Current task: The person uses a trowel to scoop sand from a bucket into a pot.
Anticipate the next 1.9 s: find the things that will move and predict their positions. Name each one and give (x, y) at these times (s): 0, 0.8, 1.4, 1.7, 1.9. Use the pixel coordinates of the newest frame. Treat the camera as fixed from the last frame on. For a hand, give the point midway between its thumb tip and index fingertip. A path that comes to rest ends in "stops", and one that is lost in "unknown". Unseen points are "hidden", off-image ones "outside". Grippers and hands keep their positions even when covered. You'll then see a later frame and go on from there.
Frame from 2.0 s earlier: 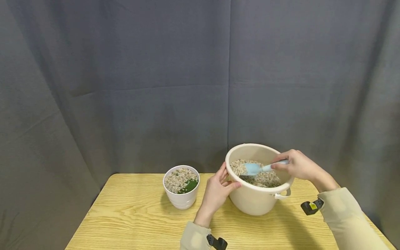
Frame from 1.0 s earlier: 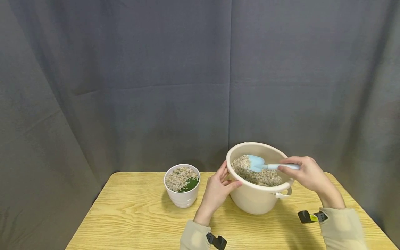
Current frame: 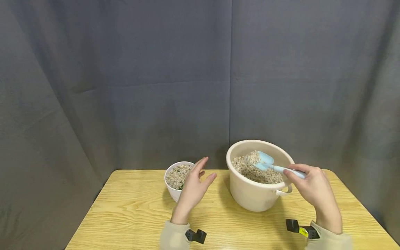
light blue plastic trowel: (274, 167) (270, 164) (258, 163) (245, 164) (234, 164)
left hand: (213, 163) (169, 171) (174, 175) stops
right hand: (281, 166) (277, 166) (267, 166) (255, 166) (244, 166)

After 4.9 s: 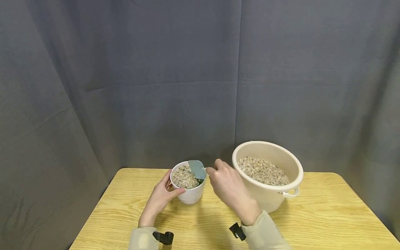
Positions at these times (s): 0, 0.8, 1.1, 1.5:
light blue plastic trowel: (204, 170) (206, 168) (208, 169) (218, 166)
right hand: (212, 171) (214, 171) (216, 171) (228, 168)

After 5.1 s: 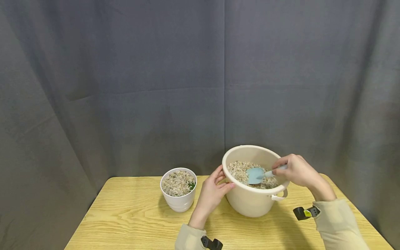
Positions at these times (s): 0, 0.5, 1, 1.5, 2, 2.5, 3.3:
light blue plastic trowel: (264, 174) (259, 176) (257, 175) (256, 172) (261, 171) (267, 173) (265, 169)
left hand: (227, 170) (228, 170) (228, 170) (227, 170) (227, 170) (228, 170) (218, 173)
right hand: (269, 168) (264, 170) (263, 169) (264, 168) (270, 169) (278, 172) (274, 169)

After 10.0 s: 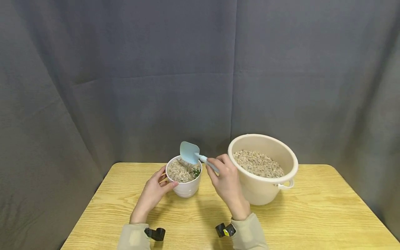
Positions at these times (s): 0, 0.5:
light blue plastic trowel: (198, 156) (208, 154)
right hand: (207, 161) (218, 158)

